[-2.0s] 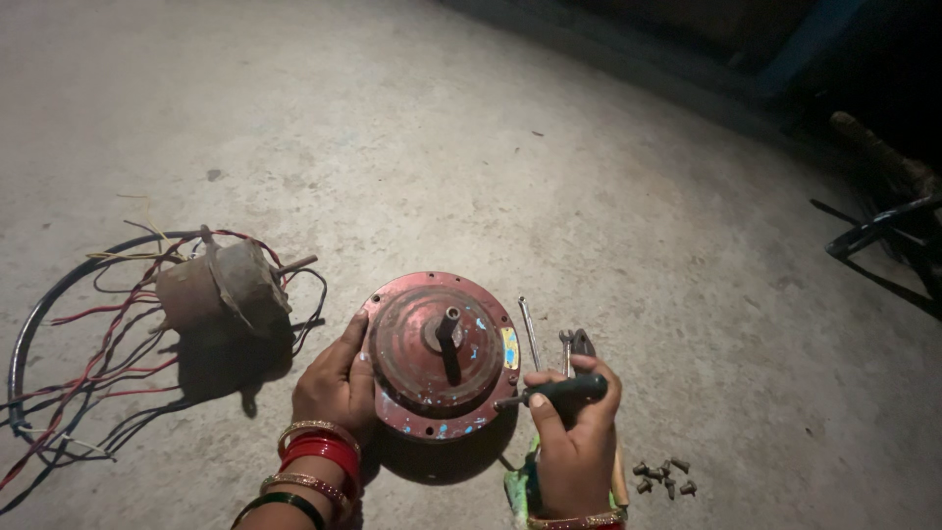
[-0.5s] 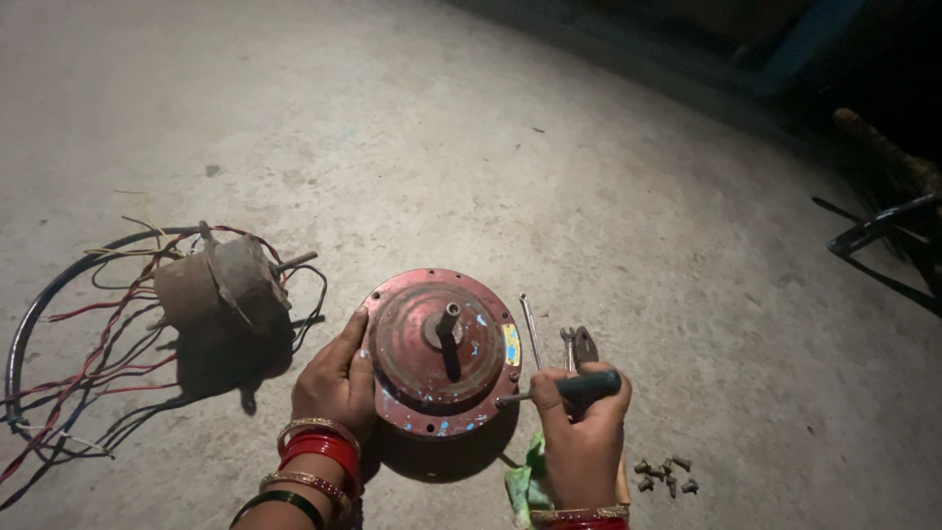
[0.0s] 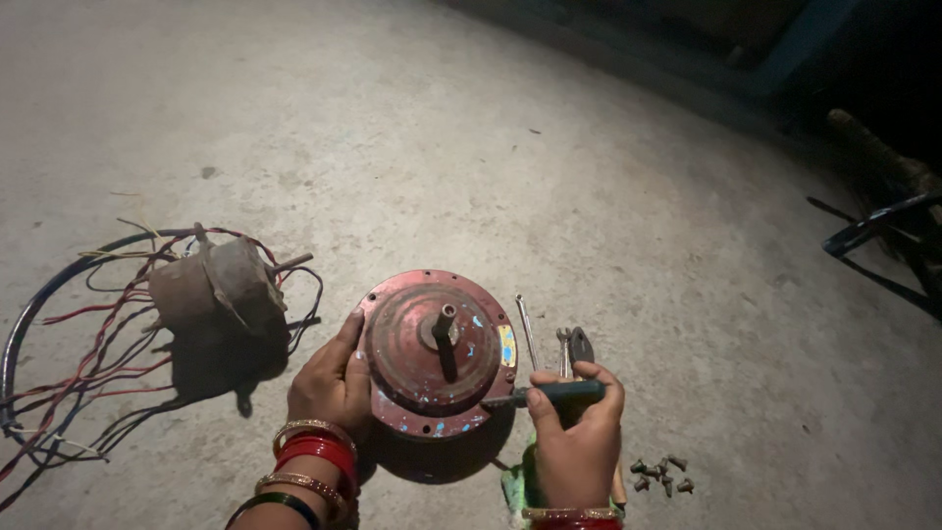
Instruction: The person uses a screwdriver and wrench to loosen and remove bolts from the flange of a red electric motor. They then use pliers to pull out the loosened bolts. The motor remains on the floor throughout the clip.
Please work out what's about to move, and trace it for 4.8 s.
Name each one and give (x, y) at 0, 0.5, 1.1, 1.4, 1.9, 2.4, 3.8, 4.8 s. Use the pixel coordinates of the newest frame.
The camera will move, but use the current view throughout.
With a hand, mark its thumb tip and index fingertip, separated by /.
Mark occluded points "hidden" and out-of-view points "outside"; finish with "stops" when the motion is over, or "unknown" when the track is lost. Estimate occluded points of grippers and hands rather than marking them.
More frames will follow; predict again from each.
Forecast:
right hand: (532, 390)/(578, 363) (540, 388)/(592, 360) (543, 393)/(584, 341) (543, 400)/(631, 351) (534, 396)/(636, 351) (534, 393)/(653, 364) (533, 381)/(581, 359) (537, 381)/(590, 353)

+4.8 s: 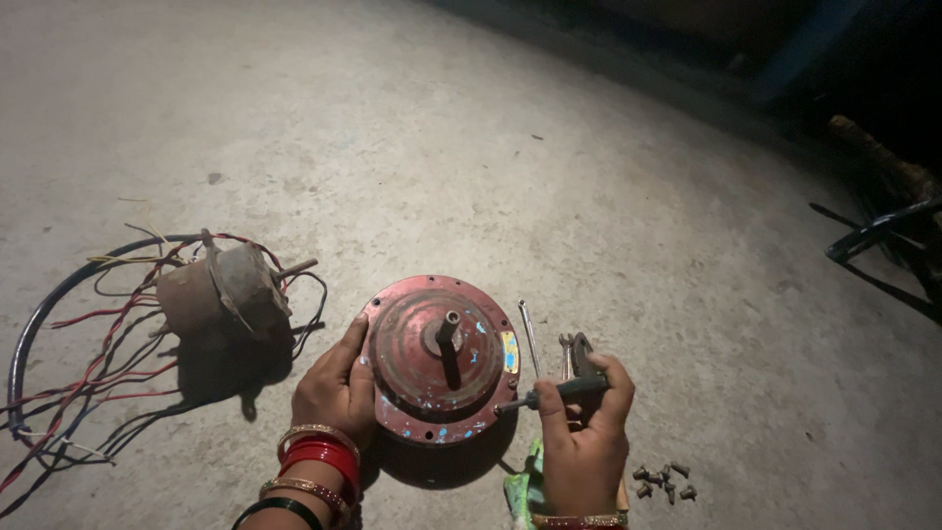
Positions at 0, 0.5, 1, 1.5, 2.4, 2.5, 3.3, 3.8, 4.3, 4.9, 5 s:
right hand: (542, 387)/(594, 359) (547, 389)/(589, 344) (552, 387)/(599, 347) (538, 395)/(568, 347) (549, 392)/(586, 348) (539, 391)/(581, 350) (536, 389)/(586, 359) (544, 388)/(587, 356) (539, 388)/(578, 351) (559, 388)/(593, 344) (568, 392)/(597, 351)

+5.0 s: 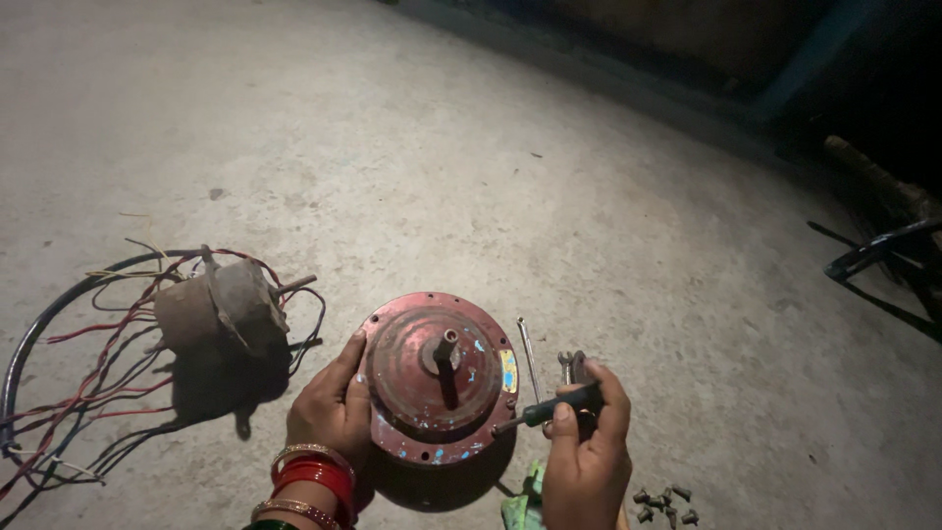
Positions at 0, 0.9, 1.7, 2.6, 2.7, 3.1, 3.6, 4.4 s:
right hand: (566, 409)/(594, 367) (550, 406)/(581, 374) (534, 403)/(577, 392) (541, 406)/(573, 363) (546, 405)/(571, 364) (562, 396)/(591, 370) (557, 404)/(581, 358) (533, 402)/(578, 365)

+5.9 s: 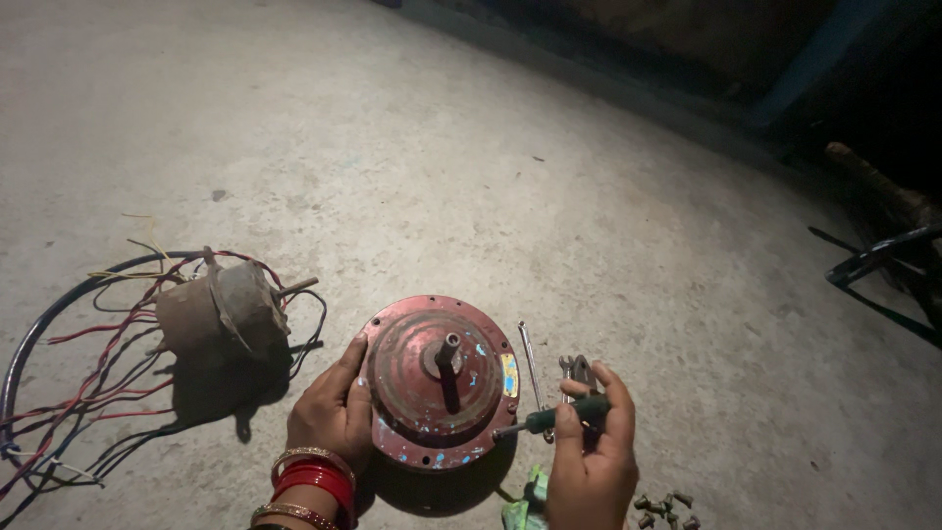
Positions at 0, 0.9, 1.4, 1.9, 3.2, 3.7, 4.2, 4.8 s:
right hand: (565, 408)/(599, 374) (561, 412)/(586, 368) (535, 417)/(556, 391) (559, 425)/(601, 366) (530, 413)/(540, 408) (530, 419)/(548, 400) (554, 408)/(589, 369) (540, 405)/(572, 396)

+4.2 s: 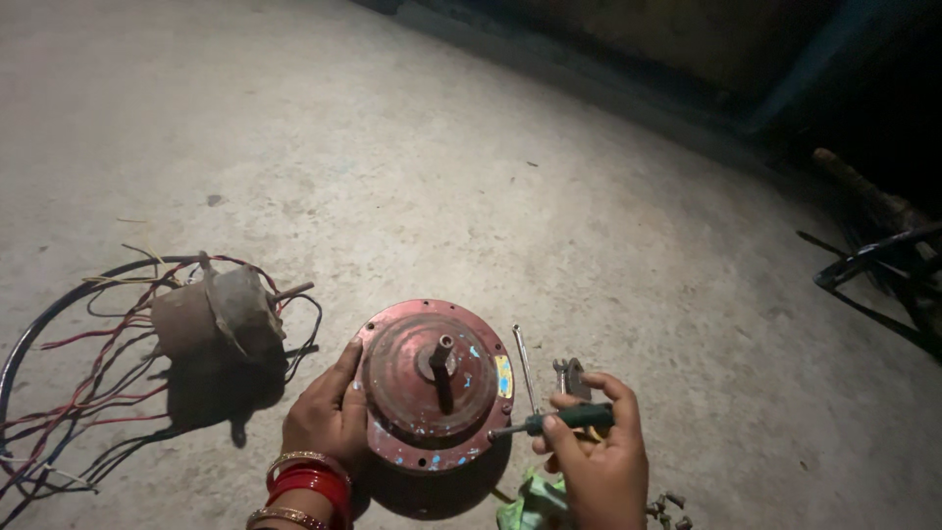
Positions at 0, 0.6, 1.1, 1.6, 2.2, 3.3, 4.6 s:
screwdriver with dark green handle: (558, 421) (555, 428) (551, 425) (558, 439) (548, 439) (554, 426) (547, 421)
right hand: (552, 413)/(586, 375) (538, 410)/(570, 401) (543, 431)/(559, 406) (527, 422)/(544, 410) (519, 422)/(556, 437) (538, 428)/(565, 384) (534, 431)/(545, 404)

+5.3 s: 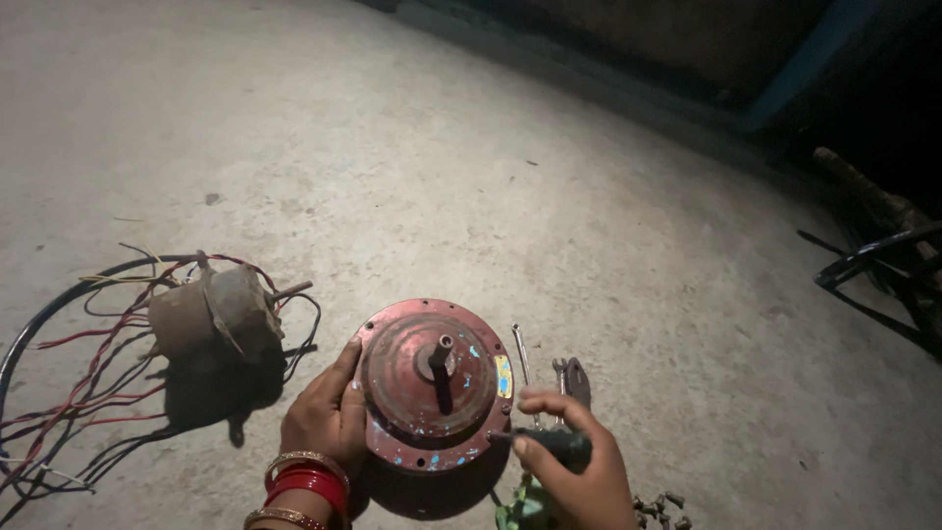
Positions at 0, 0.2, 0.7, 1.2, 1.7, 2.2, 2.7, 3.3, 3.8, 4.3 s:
screwdriver with dark green handle: (546, 442) (550, 438) (553, 437) (572, 415) (558, 420) (568, 417) (561, 418) (558, 422) (547, 427) (548, 426)
right hand: (515, 438)/(522, 407) (532, 449)/(536, 424) (520, 419)/(554, 439) (556, 422)/(582, 400) (536, 422)/(562, 404) (549, 419)/(570, 404) (547, 416)/(561, 404) (549, 417)/(563, 403) (533, 418)/(554, 413) (530, 421)/(546, 412)

